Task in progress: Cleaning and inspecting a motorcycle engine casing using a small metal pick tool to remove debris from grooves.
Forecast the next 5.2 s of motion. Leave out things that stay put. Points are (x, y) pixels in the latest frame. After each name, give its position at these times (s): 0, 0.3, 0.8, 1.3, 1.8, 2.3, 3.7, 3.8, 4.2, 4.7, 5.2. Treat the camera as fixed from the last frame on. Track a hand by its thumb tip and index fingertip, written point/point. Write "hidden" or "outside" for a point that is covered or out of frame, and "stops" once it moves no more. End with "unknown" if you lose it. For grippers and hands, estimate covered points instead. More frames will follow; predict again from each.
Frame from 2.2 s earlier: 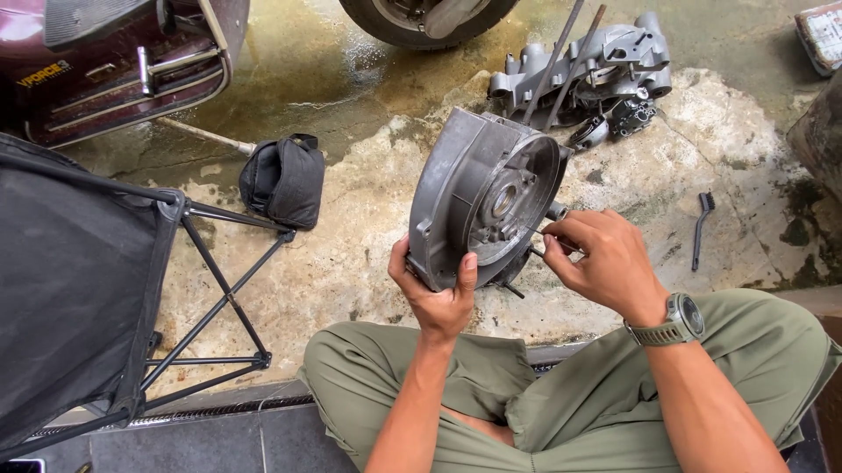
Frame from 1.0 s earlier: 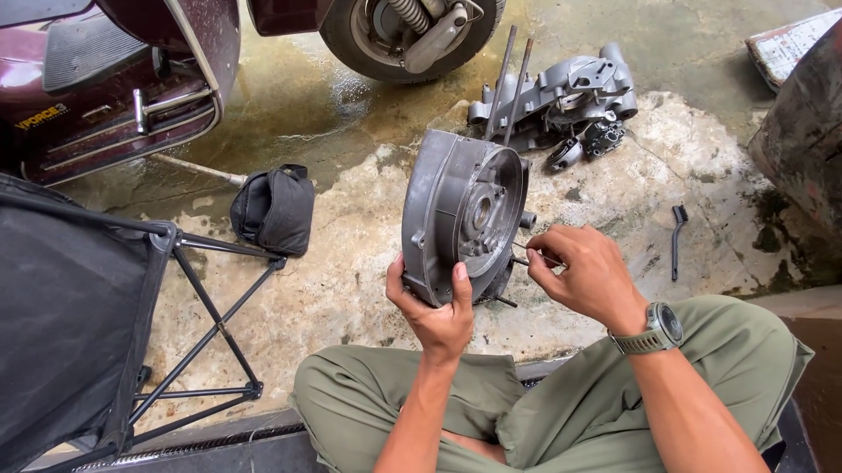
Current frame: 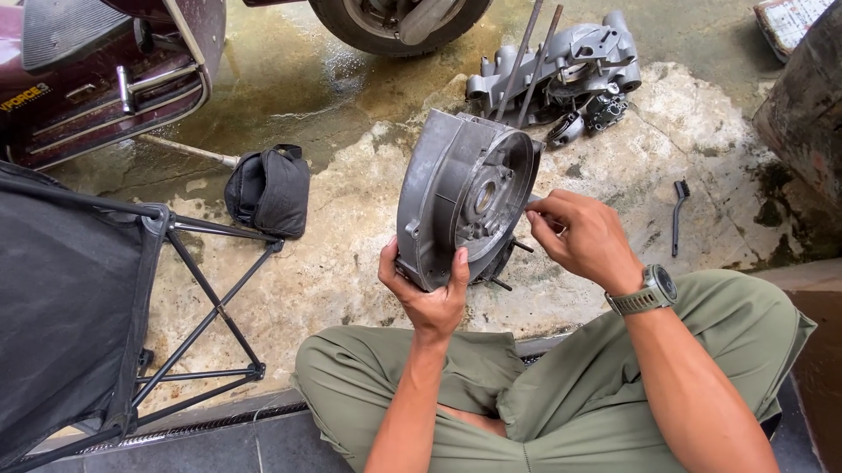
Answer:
thin metal pick tool: (526, 210) (520, 210) (532, 196) (529, 200) (533, 196) (531, 194) (528, 209) (525, 214) (536, 194) stops
left hand: (467, 250)/(396, 239) (465, 252)/(395, 242) (462, 252)/(394, 242) (461, 251)/(394, 241) (462, 250)/(396, 239) (469, 253)/(395, 239) (464, 252)/(393, 239) (465, 252)/(393, 238) (466, 251)/(394, 238) (453, 249)/(388, 239) (449, 246)/(384, 239)
right hand: (533, 216)/(531, 214) (531, 218)/(527, 216) (537, 203)/(533, 202) (535, 207)/(533, 204) (540, 204)/(540, 201) (539, 202)/(536, 199) (535, 216)/(535, 213) (532, 220)/(528, 220) (542, 201)/(542, 199) (544, 201)/(544, 203) (538, 205)/(537, 203)

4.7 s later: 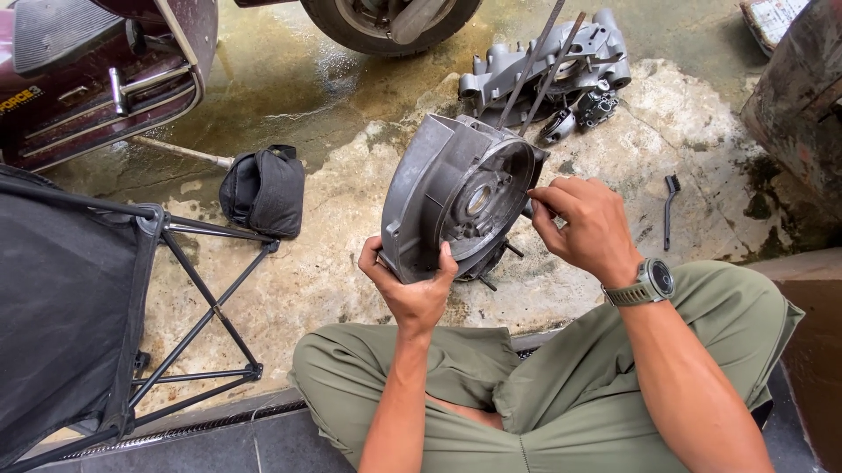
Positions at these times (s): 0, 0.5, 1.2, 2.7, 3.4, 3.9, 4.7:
thin metal pick tool: (528, 194) (521, 195) (513, 204) (493, 235) stops
left hand: (444, 247)/(380, 237) (440, 244)/(375, 238) (443, 242)/(378, 236) (449, 244)/(383, 240) (441, 251)/(386, 241) (437, 261)/(388, 245) (449, 259)/(396, 243)
right hand: (533, 198)/(534, 199) (527, 201)/(527, 200) (521, 211)/(520, 210) (508, 241)/(504, 243) (493, 242)/(509, 248) (496, 245)/(508, 247) (492, 233)/(494, 235)

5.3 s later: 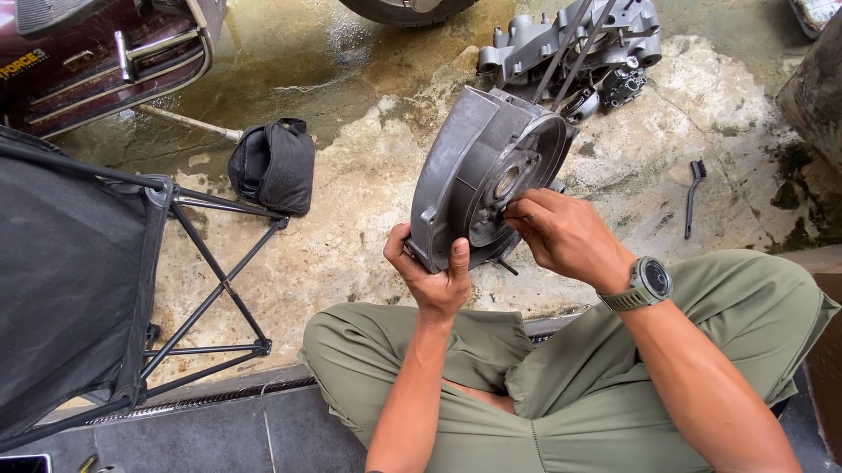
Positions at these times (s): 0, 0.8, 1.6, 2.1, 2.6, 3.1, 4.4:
thin metal pick tool: (508, 218) (508, 217) (507, 216) (505, 219) (508, 227) (498, 245) (490, 234)
left hand: (462, 242)/(410, 224) (465, 241)/(413, 224) (465, 243)/(415, 225) (460, 240)/(413, 224) (449, 243)/(408, 227) (438, 243)/(399, 226) (437, 239)/(393, 226)
right hand: (511, 219)/(515, 222) (514, 220)/(513, 222) (514, 219)/(516, 222) (516, 223)/(517, 226) (517, 238)/(525, 236) (502, 248)/(511, 251) (501, 241)/(503, 239)

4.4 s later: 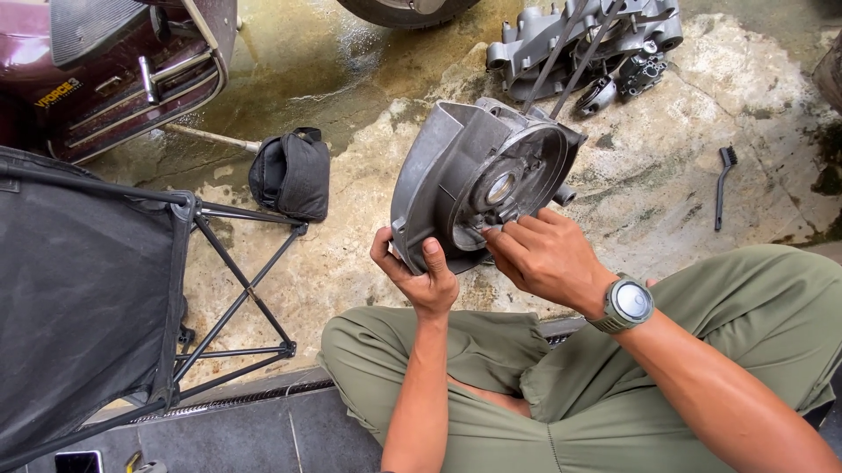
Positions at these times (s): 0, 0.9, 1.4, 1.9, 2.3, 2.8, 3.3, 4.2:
left hand: (429, 241)/(387, 229) (429, 242)/(388, 230) (427, 243)/(388, 229) (430, 241)/(389, 228) (424, 240)/(387, 227) (422, 249)/(401, 227) (409, 252)/(393, 229) (409, 248)/(390, 224)

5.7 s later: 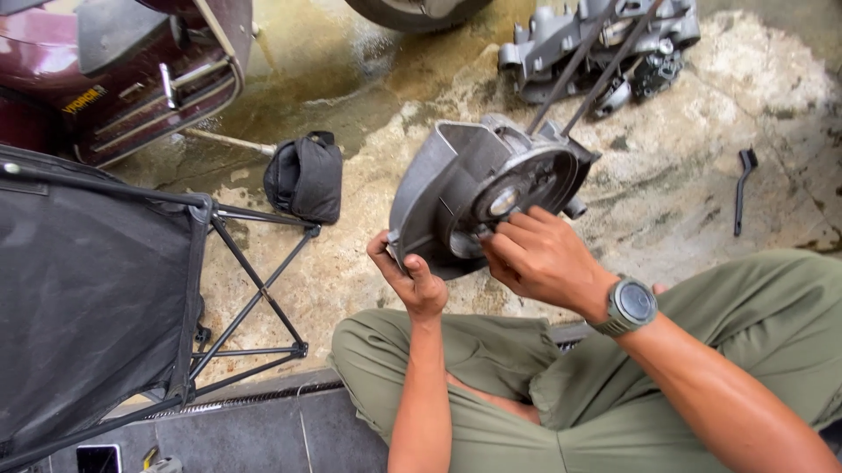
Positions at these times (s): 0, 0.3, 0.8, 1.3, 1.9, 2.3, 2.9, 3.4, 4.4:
thin metal pick tool: (479, 239) (507, 235) (511, 224) (516, 242) (532, 222) (524, 226) (522, 221) (520, 225) (534, 216)
right hand: (490, 243)/(499, 248) (504, 238)/(512, 240) (516, 222)/(516, 209) (507, 243)/(500, 227) (510, 210)/(489, 196) (503, 211)/(494, 199) (506, 206)/(496, 194) (504, 210)/(494, 199) (516, 203)/(504, 194)

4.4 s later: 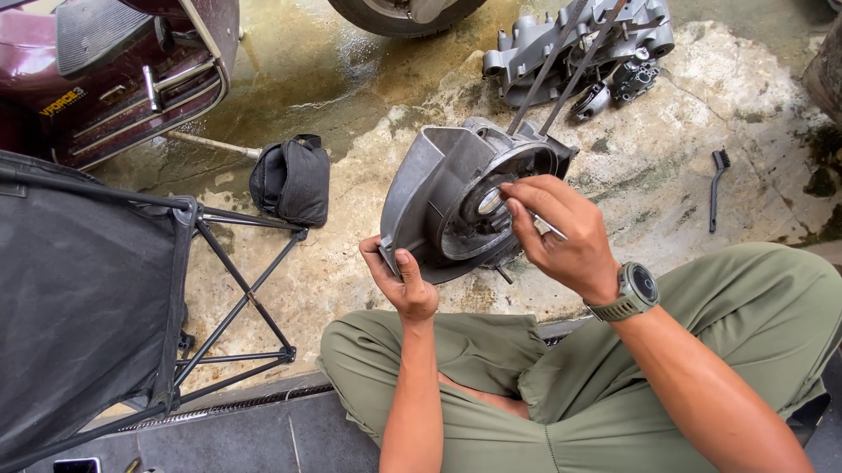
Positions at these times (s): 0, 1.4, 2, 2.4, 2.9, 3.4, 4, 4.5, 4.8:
thin metal pick tool: (531, 213) (538, 210) (537, 211) (535, 210) (543, 209) (531, 225) (524, 232) (521, 237) (520, 238)
right hand: (514, 200)/(502, 191) (522, 197)/(508, 187) (521, 198)/(505, 189) (520, 199)/(506, 188) (530, 194)/(515, 184) (514, 214)/(499, 202) (503, 212)/(495, 204) (497, 218)/(489, 212) (496, 220)/(489, 214)

